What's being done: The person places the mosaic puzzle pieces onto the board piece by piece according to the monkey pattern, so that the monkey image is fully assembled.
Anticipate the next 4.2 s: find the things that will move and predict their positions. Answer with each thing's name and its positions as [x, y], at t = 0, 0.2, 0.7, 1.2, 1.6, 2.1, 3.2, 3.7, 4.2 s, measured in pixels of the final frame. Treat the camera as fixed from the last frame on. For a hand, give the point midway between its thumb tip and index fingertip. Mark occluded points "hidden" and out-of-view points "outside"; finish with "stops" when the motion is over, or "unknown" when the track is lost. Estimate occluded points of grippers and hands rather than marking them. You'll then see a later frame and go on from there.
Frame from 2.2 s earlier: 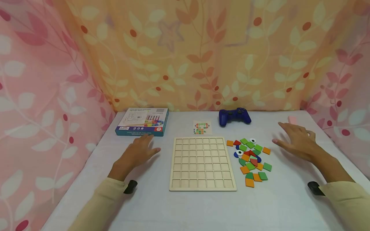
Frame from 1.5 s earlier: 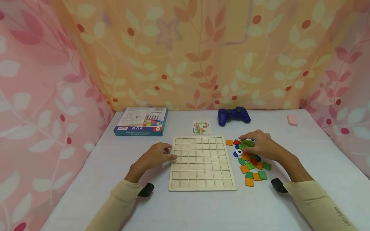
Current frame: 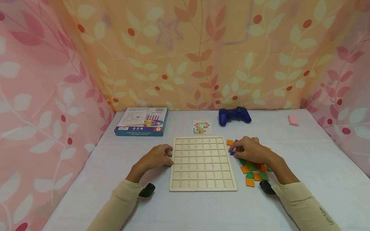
blue semicircle tile: [232, 153] [233, 153] [233, 154] [233, 154] [235, 154] [236, 154] [226, 152] [221, 151] [221, 152]
right hand: [232, 155] [233, 156] [233, 156] [232, 156] [233, 157] [234, 158] [224, 155] [218, 153] [219, 154]

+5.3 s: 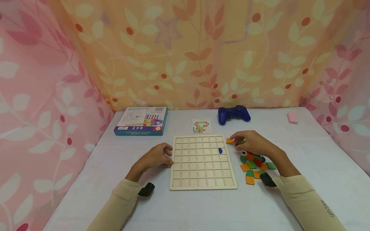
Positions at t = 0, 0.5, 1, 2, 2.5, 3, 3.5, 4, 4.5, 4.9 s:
orange square tile: [266, 148] [266, 148] [266, 148] [264, 146] [250, 144] [231, 145] [217, 149] [215, 150] stops
right hand: [232, 145] [252, 145] [267, 147] [264, 148] [248, 146] [230, 147] [216, 150] stops

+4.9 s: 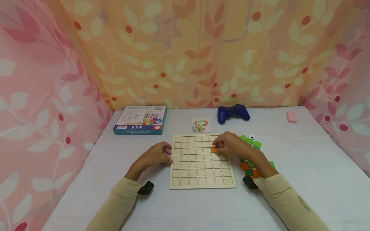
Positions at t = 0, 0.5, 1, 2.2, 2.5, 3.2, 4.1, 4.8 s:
red quarter-circle tile: [248, 150] [248, 150] [248, 150] [249, 149] [248, 148] [240, 141] [222, 142] [212, 142]
right hand: [214, 149] [227, 138] [241, 140] [247, 149] [248, 149] [239, 143] [220, 143] [211, 144]

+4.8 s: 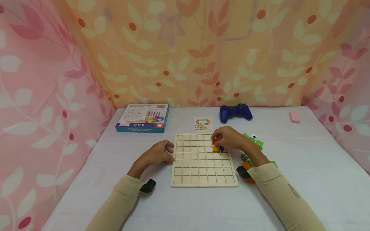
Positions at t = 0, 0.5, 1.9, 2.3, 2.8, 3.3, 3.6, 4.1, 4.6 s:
red quarter-circle tile: [252, 150] [252, 150] [252, 150] [252, 150] [252, 148] [253, 148] [253, 147] [250, 146] [235, 145]
right hand: [213, 143] [213, 141] [248, 148] [249, 149] [250, 150] [249, 150] [249, 151] [247, 149] [232, 148]

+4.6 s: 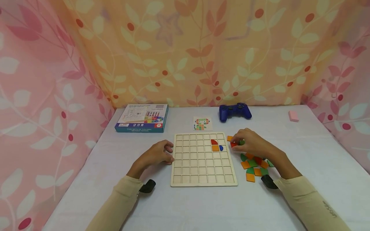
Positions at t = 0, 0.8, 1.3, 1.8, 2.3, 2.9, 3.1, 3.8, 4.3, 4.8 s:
red quarter-circle tile: [234, 144] [218, 148] [216, 152] stops
right hand: [231, 147] [215, 153] [213, 156] [217, 155] [219, 151] [242, 139] [249, 137] [261, 140] [260, 141] [264, 151]

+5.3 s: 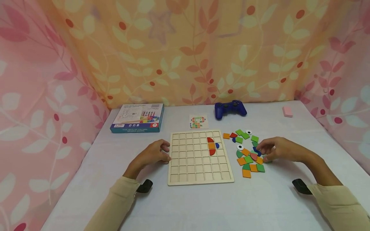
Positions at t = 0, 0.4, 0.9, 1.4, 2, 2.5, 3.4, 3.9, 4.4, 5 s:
green square tile: [267, 158] [263, 156] [254, 153] [254, 152] [242, 148] [221, 150] [207, 153] stops
right hand: [259, 156] [257, 157] [253, 156] [255, 154] [243, 150] [223, 152] [208, 155] [205, 155] [204, 153] [222, 138]

